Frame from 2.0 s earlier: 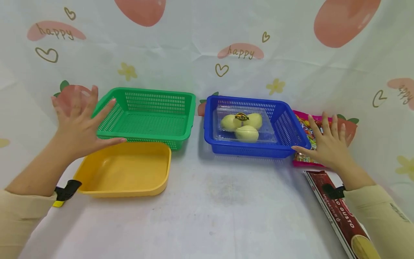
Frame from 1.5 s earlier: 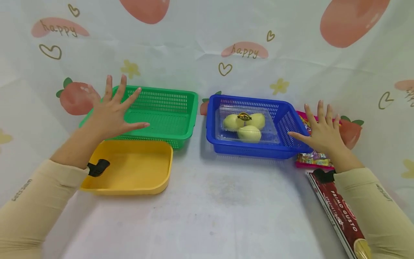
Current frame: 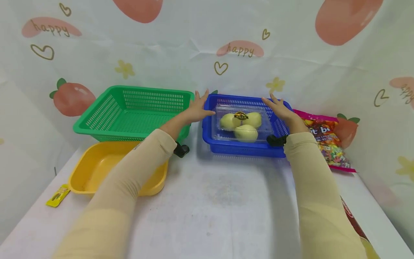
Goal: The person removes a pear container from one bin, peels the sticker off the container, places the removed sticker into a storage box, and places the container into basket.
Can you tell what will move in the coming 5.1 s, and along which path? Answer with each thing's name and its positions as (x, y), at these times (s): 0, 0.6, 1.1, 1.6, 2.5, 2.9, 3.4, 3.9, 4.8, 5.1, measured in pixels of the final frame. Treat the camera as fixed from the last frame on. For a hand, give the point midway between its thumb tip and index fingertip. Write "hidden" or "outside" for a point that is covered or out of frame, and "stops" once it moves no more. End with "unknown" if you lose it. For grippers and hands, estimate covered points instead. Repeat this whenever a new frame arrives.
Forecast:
clear plastic container of pears: (243, 124) (243, 124) (243, 124) (241, 124) (248, 114) (251, 111) (251, 108) (248, 113) (233, 146) (230, 169)
black and gold sticker: (241, 116) (241, 116) (241, 116) (240, 115) (248, 104) (251, 100) (251, 96) (245, 99) (229, 133) (226, 155)
left hand: (210, 100) (210, 111) (208, 114) unknown

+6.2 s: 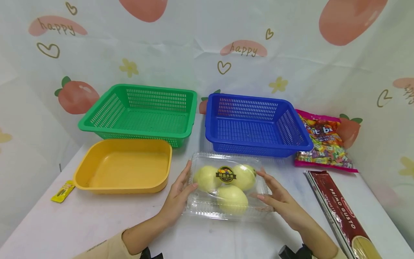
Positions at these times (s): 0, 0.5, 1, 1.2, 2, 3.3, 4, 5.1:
right hand: (257, 183) (267, 169) (240, 156) (225, 161) (220, 170) (221, 172) (222, 171) (226, 171)

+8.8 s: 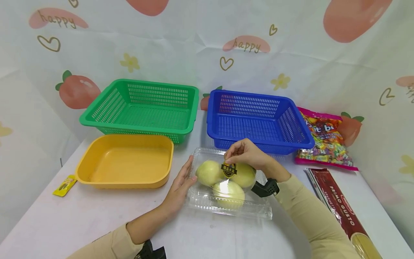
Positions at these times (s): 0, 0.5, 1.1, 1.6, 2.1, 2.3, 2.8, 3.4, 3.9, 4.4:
black and gold sticker: (229, 169) (229, 169) (228, 169) (228, 169) (227, 173) (227, 172) (227, 170) (227, 169) (231, 148) (228, 145)
right hand: (225, 162) (225, 162) (224, 162) (224, 162) (223, 168) (224, 169) (223, 166) (223, 164) (228, 150) (227, 141)

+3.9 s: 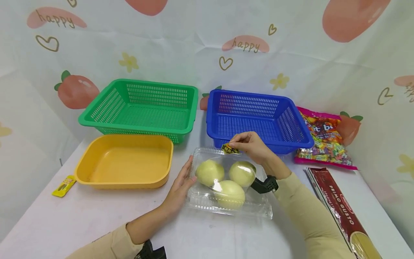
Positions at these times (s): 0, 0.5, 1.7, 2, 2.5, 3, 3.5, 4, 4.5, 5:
black and gold sticker: (230, 148) (227, 145) (180, 126) (169, 125) (146, 133) (125, 140) (118, 143) (119, 150) (119, 154) (123, 158)
left hand: (192, 167) (192, 167) (192, 167) (191, 168) (191, 170) (192, 171) (190, 173) stops
right hand: (228, 149) (226, 141) (177, 123) (166, 122) (142, 129) (123, 136) (117, 140) (115, 146) (116, 150) (116, 155)

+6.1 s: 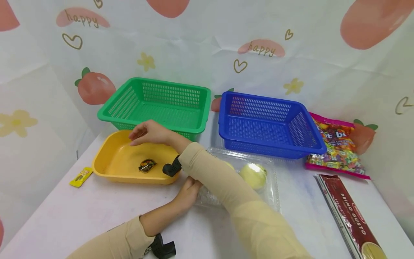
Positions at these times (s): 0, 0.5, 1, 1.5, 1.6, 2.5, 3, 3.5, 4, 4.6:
left hand: (202, 176) (202, 169) (203, 166) stops
right hand: (126, 142) (133, 139) (166, 130) (197, 138) (200, 140) (244, 164) (259, 177) (266, 190) (264, 196) (262, 199)

